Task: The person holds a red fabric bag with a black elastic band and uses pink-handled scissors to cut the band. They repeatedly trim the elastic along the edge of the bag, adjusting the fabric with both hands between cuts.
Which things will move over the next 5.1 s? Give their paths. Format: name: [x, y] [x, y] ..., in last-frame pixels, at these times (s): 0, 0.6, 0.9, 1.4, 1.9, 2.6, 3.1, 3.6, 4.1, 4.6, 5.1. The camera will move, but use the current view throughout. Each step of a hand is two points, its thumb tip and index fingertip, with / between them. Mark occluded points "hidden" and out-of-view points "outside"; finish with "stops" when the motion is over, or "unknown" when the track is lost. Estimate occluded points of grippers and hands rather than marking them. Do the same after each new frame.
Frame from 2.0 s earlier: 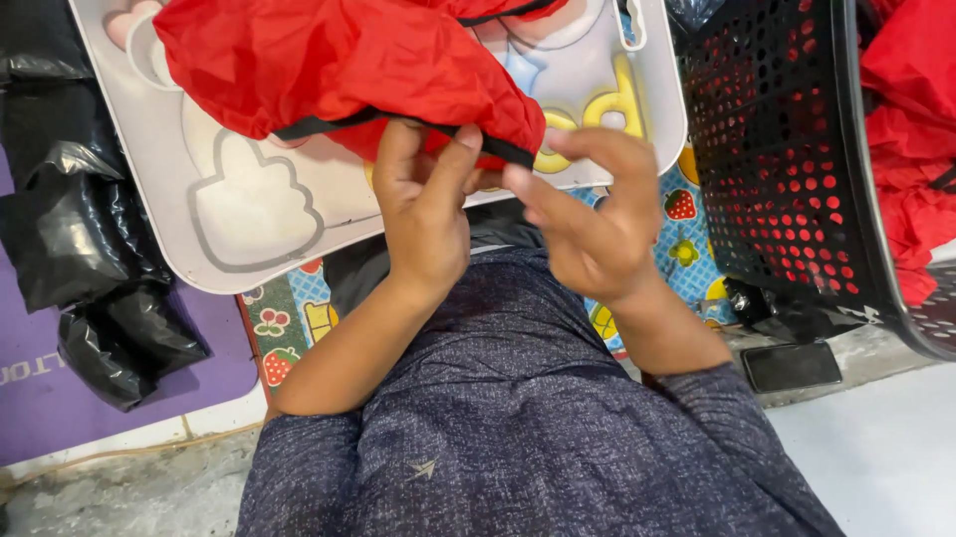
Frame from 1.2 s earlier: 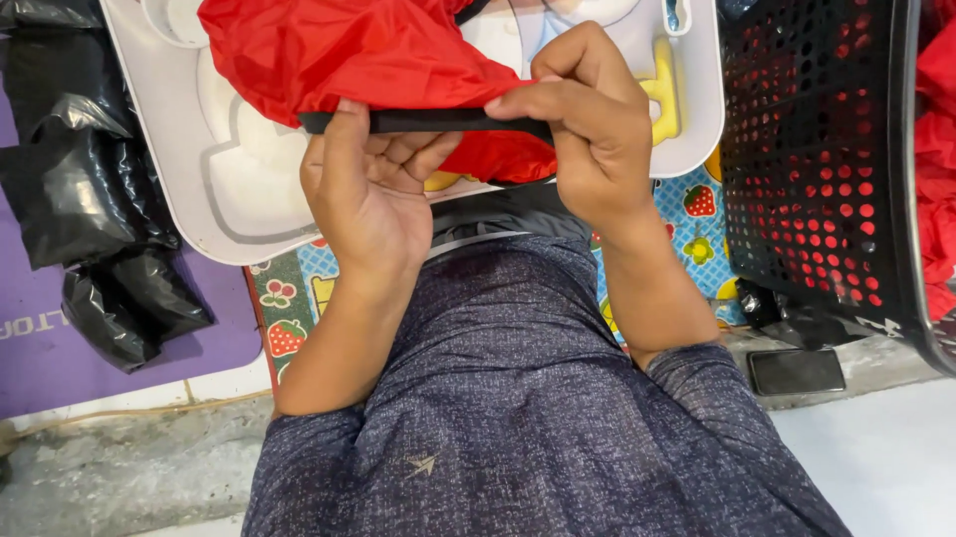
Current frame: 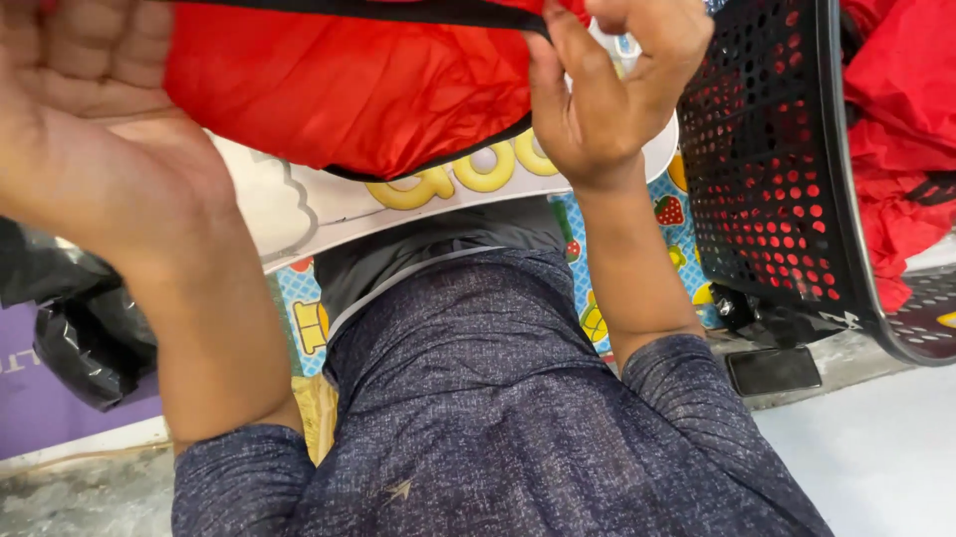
red fabric bag with black elastic band: [358, 82] [250, 141] [262, 134] [248, 136] [300, 124] [312, 110] [331, 116] [333, 109] [319, 89] [353, 93] [383, 99]
left hand: outside [365, 107]/[415, 104] [312, 115]/[373, 120] [336, 112]/[391, 121] [271, 142]/[358, 117] [385, 142]/[431, 119] [370, 129]/[447, 113] [374, 121]/[442, 128] [182, 84]/[247, 23] [385, 107]/[425, 100] [232, 95]/[310, 80]
right hand: [529, 26]/[545, 18] [507, 93]/[503, 84] [532, 111]/[523, 118] [476, 129]/[474, 115] [560, 92]/[556, 112] [440, 141]/[445, 115] [591, 125]/[567, 137] [510, 99]/[510, 115] [553, 111]/[555, 101] [503, 86]/[512, 84] [572, 61]/[586, 62]

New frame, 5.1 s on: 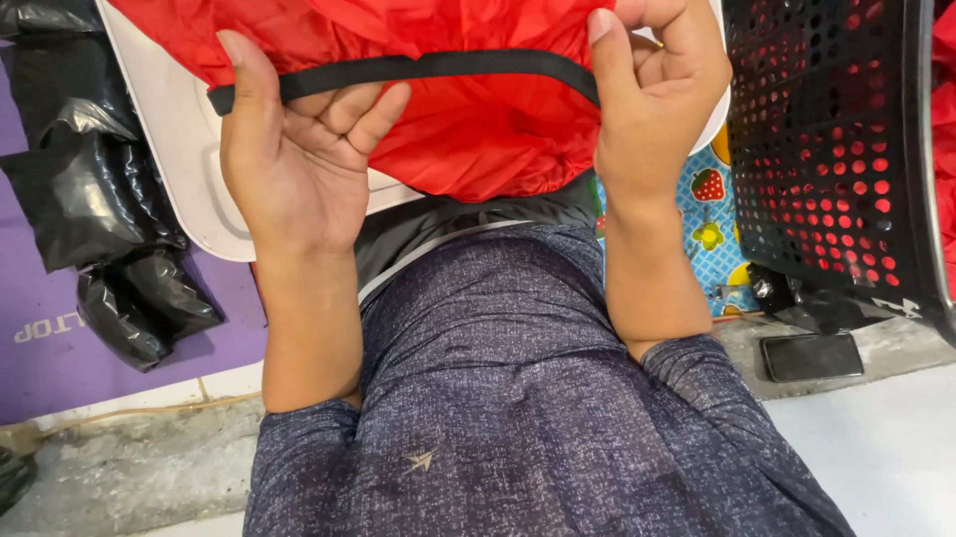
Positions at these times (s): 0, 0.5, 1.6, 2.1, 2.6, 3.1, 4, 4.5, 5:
red fabric bag with black elastic band: [388, 67] [384, 62] [379, 94] [379, 91] [365, 92] [377, 84] [395, 88] [410, 98] [403, 101]
left hand: [226, 63]/[309, 45] [270, 75]/[359, 81] [362, 117]/[442, 96] [344, 116]/[420, 104] [352, 123]/[439, 87] [372, 129]/[444, 84] [364, 133]/[449, 77] [415, 142]/[447, 95] [411, 142]/[441, 112]
right hand: [598, 22]/[613, 22] [581, 80]/[585, 94] [483, 81]/[489, 70] [450, 110]/[432, 91] [439, 127]/[457, 89] [433, 164]/[432, 121] [470, 113]/[477, 85] [448, 100]/[452, 75] [459, 90]/[465, 81]

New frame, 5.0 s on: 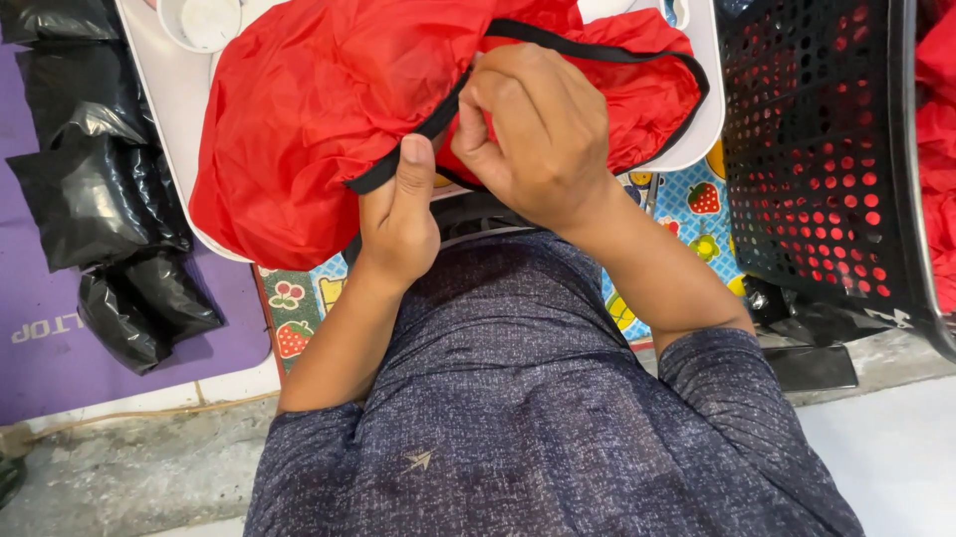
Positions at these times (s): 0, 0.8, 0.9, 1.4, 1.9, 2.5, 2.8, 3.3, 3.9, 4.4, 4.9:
red fabric bag with black elastic band: [411, 104] [428, 102] [423, 104] [426, 110] [400, 109] [365, 101] [360, 97] [358, 96] [344, 101] [360, 99] [347, 100]
pink-handled scissors: [651, 206] [651, 206] [651, 206] [651, 206] [642, 231] [635, 164] [465, 178] [458, 169] [457, 166] [490, 157] [512, 140]
left hand: [417, 145]/[446, 116] [356, 80]/[401, 60] [350, 75]/[399, 53] [311, 54]/[359, 17] [317, 51]/[342, 42] [340, 71]/[360, 39] [368, 86]/[388, 52] [378, 97]/[399, 66] [371, 101]/[372, 78] [349, 88]/[348, 55] [372, 107]/[374, 94]
right hand: [466, 94]/[473, 86] [795, 193]/[801, 188] [759, 198]/[757, 199] [634, 240]/[657, 235] [656, 235]/[654, 230] [640, 195]/[683, 179] [541, 210]/[575, 186] [528, 203]/[561, 180] [539, 187]/[566, 175] [575, 177]/[608, 156] [602, 153]/[625, 112]

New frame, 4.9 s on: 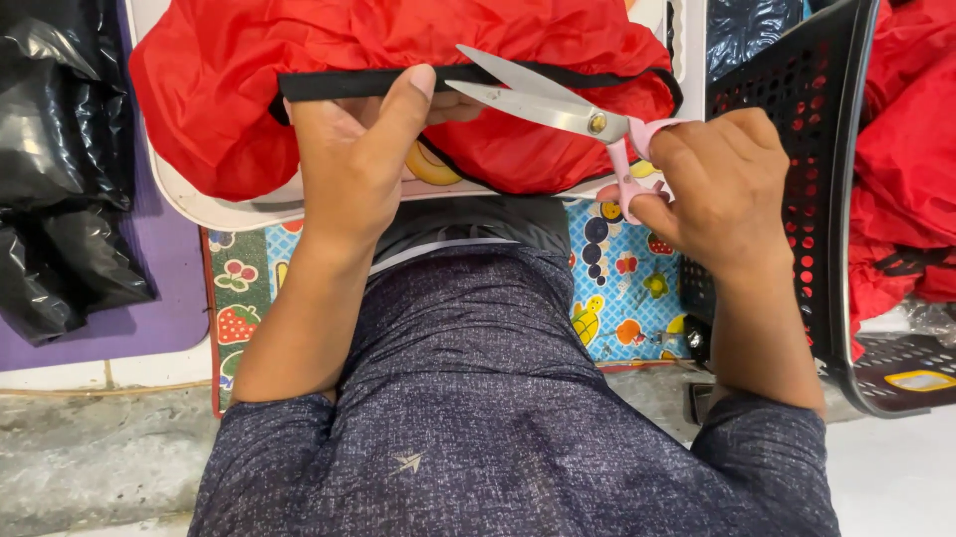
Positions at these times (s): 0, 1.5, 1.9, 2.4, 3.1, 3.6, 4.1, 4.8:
red fabric bag with black elastic band: [396, 67] [399, 72] [397, 73] [389, 76] [406, 89] stops
pink-handled scissors: [597, 124] [602, 121] [607, 130] [597, 126] [577, 161] [549, 169] [555, 169] [532, 173]
left hand: [421, 79]/[423, 67] [422, 93]/[423, 54] [424, 80]/[433, 64] [425, 84]/[423, 59] [434, 75]/[441, 45] [433, 92]/[438, 74] [430, 88]/[446, 59] [433, 97]/[438, 71]
right hand: [611, 171]/[641, 135] [641, 140]/[661, 147] [631, 166]/[662, 145] [650, 157]/[658, 147] [558, 219]/[597, 200] [530, 224]/[566, 207] [523, 227]/[566, 224] [510, 229]/[546, 222]

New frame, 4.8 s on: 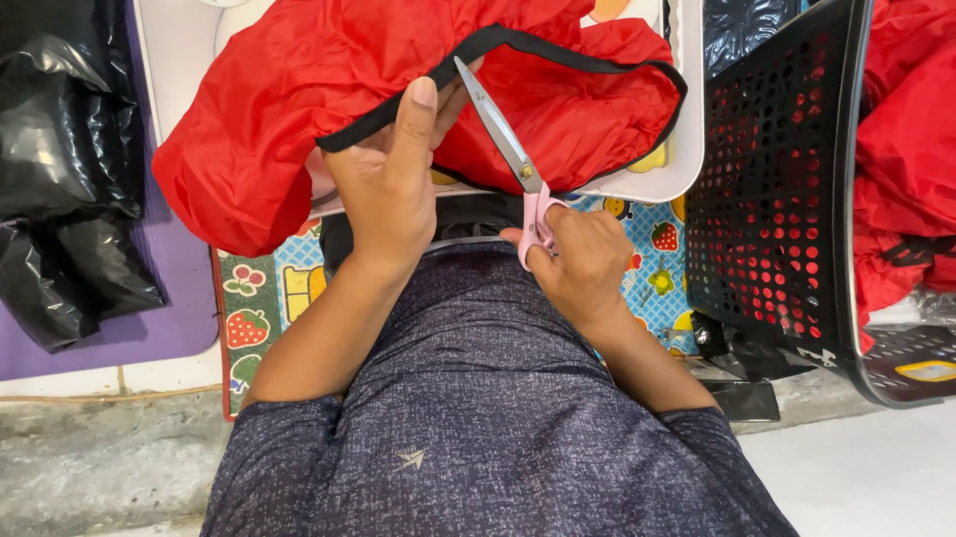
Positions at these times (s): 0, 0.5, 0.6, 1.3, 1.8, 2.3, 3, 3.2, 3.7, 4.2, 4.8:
pink-handled scissors: [526, 172] [528, 175] [527, 175] [539, 173] [537, 173] [516, 176] [544, 173] [541, 173] [546, 161] [570, 148] [567, 143]
left hand: [425, 97]/[430, 71] [428, 97]/[435, 65] [426, 97]/[433, 68] [422, 95]/[425, 72] [418, 98]/[423, 72] [420, 96]/[430, 68] [404, 93]/[410, 60] [410, 94]/[411, 70] [416, 99]/[426, 103] [416, 92]/[426, 68] [407, 99]/[410, 72]
right hand: [507, 228]/[543, 220] [506, 235]/[543, 226] [504, 230]/[541, 225] [524, 227]/[557, 216] [524, 222]/[555, 215] [501, 231]/[531, 225] [526, 232]/[561, 223] [530, 223]/[563, 211] [543, 210]/[573, 187] [554, 197]/[585, 189] [572, 187]/[613, 169]

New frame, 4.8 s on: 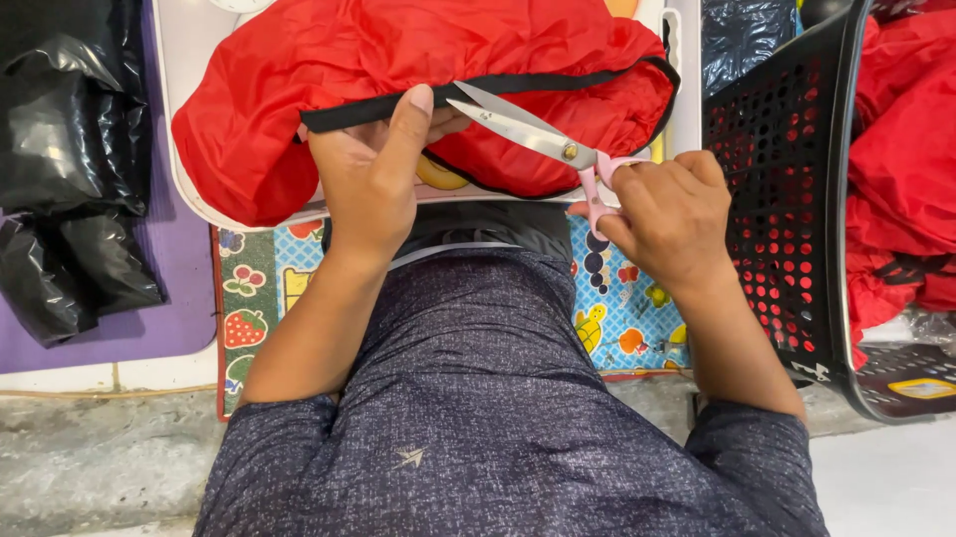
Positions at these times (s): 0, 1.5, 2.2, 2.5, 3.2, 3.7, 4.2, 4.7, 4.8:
red fabric bag with black elastic band: [415, 82] [404, 88] [408, 84] [406, 84] [417, 81] [433, 88] [437, 88] [443, 92] [446, 94]
pink-handled scissors: [571, 151] [601, 148] [580, 152] [580, 160] [581, 179] [552, 184] [541, 193] stops
left hand: [420, 101]/[423, 76] [424, 111]/[433, 94] [422, 112]/[413, 93] [420, 112]/[426, 94] [440, 101]/[443, 74] [451, 109]/[455, 88] [426, 106]/[456, 96] [433, 115]/[467, 101] [434, 117]/[465, 102]
right hand: [575, 194]/[615, 176] [602, 183]/[641, 169] [615, 173]/[634, 163] [597, 187]/[630, 175] [571, 224]/[606, 215] [535, 231]/[565, 232] [521, 240]/[555, 232] [530, 230]/[564, 226] [528, 229]/[563, 228]

